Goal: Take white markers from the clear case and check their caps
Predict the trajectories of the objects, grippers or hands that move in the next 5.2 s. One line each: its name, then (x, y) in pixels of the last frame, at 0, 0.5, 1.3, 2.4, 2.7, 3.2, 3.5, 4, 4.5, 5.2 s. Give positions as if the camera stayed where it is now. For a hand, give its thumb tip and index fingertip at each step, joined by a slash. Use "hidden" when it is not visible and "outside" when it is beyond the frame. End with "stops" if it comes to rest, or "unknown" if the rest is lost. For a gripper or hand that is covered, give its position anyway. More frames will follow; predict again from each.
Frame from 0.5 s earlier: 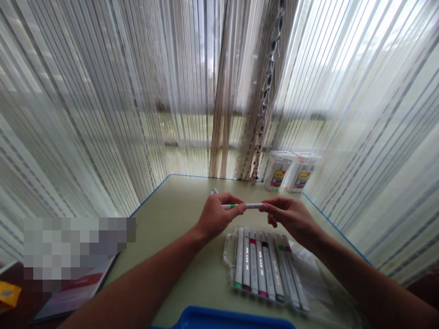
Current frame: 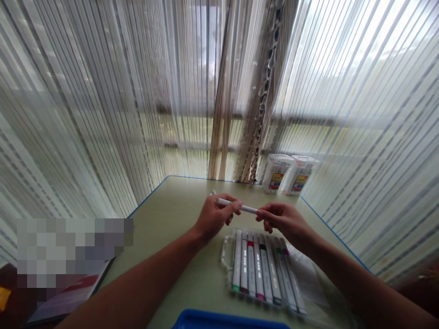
left hand: (244, 203)/(242, 208) (234, 190)/(239, 204) (237, 193)/(240, 203) (247, 203)/(250, 209) stops
right hand: (258, 214)/(258, 217) (256, 217)/(257, 225) (254, 236)/(244, 218) (255, 223)/(250, 217) (255, 221)/(251, 217) (254, 222)/(251, 218) (256, 223)/(252, 217) (257, 227)/(252, 217) stops

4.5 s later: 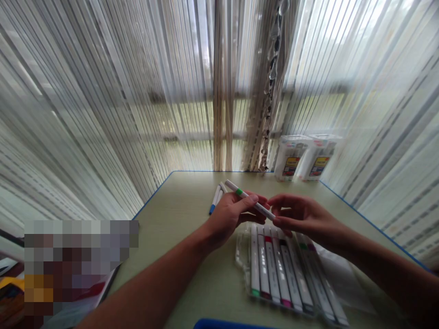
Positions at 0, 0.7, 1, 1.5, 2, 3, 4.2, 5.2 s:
white marker with green band: (250, 200) (251, 199) (252, 201) (252, 200) (251, 201) (250, 200) (257, 201) (263, 204)
left hand: (259, 196)/(269, 202) (260, 197)/(268, 203) (260, 197)/(268, 204) (260, 197)/(268, 202) (259, 199)/(268, 204) (260, 200)/(266, 205) (257, 193)/(256, 199) (277, 215)/(278, 203)
right hand: (273, 222)/(265, 210) (273, 223)/(264, 208) (274, 224)/(264, 210) (273, 224)/(265, 210) (273, 224)/(265, 210) (271, 222)/(263, 218) (275, 210)/(267, 208) (273, 211)/(264, 206)

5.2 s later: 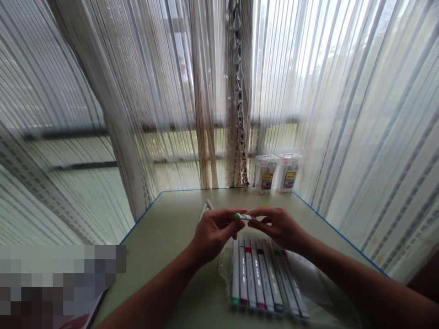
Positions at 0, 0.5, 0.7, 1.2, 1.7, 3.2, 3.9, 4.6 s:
white marker with green band: (244, 218) (240, 215) (238, 216) (256, 221) (316, 228) (301, 275) (301, 282) (301, 282)
plain white marker: (211, 207) (211, 207) (211, 207) (211, 207) (211, 207) (211, 207) (214, 210) (240, 204)
left hand: (248, 226)/(250, 216) (236, 210)/(238, 207) (228, 205)/(231, 205) (241, 216)/(243, 213) (265, 240)/(266, 241) outside/(325, 324) (200, 203)/(203, 206) (237, 216)/(243, 218)
right hand: (249, 223)/(243, 220) (248, 225)/(242, 222) (249, 222)/(241, 222) (253, 225)/(249, 217) (314, 223)/(306, 201) (295, 262)/(288, 252) (212, 222)/(213, 215) (242, 205)/(238, 199)

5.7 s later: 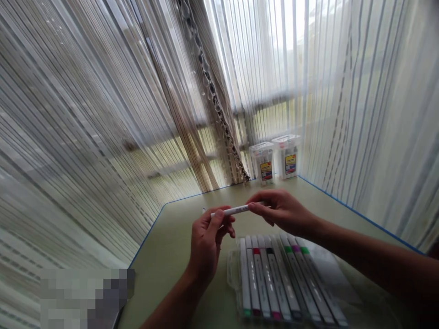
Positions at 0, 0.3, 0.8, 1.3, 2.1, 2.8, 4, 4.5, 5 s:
plain white marker: (232, 211) (244, 215) (234, 209) (228, 206) (236, 210) (233, 209) (239, 208) (236, 215) (237, 226)
left hand: (223, 212)/(232, 210) (238, 221)/(242, 213) (221, 210)/(228, 208) (206, 209)/(216, 203) (226, 224)/(232, 211) (217, 211)/(225, 211) (230, 216)/(230, 213) (235, 218)/(236, 215) (243, 225)/(246, 222)
right hand: (248, 209)/(248, 212) (248, 220)/(252, 218) (250, 203)/(247, 206) (256, 196)/(245, 197) (255, 195)/(250, 197) (257, 194)/(251, 196) (256, 197)/(254, 199) (251, 212)/(250, 209) (246, 228)/(249, 224)

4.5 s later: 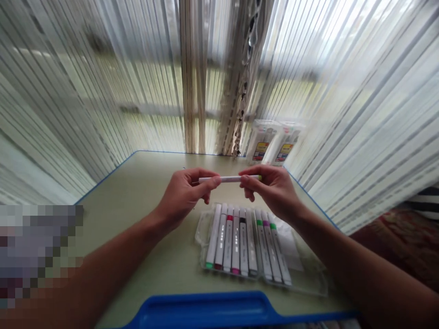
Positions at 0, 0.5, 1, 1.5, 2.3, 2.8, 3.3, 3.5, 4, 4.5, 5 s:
plain white marker: (226, 179) (225, 190) (217, 180) (220, 174) (219, 169) (222, 171) (220, 176) (225, 182) (221, 184) (222, 179) (228, 176)
left hand: (222, 182)/(221, 180) (230, 191)/(230, 189) (219, 179)/(220, 181) (207, 167)/(213, 173) (196, 167)/(207, 168) (198, 171)/(207, 166) (214, 180)/(211, 177) (219, 185)/(213, 184) (223, 188)/(218, 189) (218, 183)/(216, 182) (213, 179)/(218, 173)
right hand: (242, 180)/(240, 178) (230, 194)/(232, 192) (242, 181)/(235, 176) (246, 174)/(239, 169) (246, 171)/(239, 170) (245, 172)/(240, 171) (242, 178)/(238, 175) (238, 186)/(234, 181) (240, 184)/(230, 179) (246, 172)/(239, 176) (251, 165)/(243, 172)

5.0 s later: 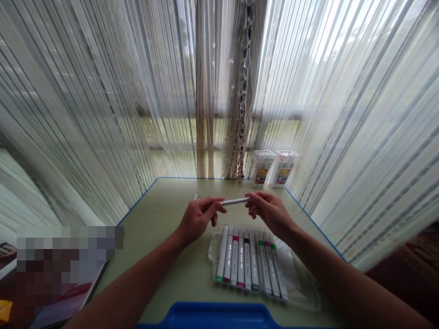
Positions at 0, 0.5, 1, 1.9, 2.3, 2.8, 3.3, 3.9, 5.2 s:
plain white marker: (233, 202) (233, 202) (231, 207) (228, 209) (230, 202) (233, 196) (237, 198) (235, 198) (238, 204)
left hand: (222, 205)/(226, 199) (219, 205)/(227, 200) (224, 208)/(226, 207) (229, 211)/(229, 209) (223, 202)/(225, 200) (219, 200)/(224, 195) (221, 202)/(225, 199) (220, 204)/(223, 200) (225, 209)/(225, 209)
right hand: (251, 194)/(246, 198) (253, 193)/(248, 196) (245, 203)/(241, 206) (245, 204)/(240, 204) (252, 195)/(245, 195) (254, 191)/(251, 192) (253, 191)/(249, 192) (254, 191)/(249, 193) (252, 195)/(249, 195)

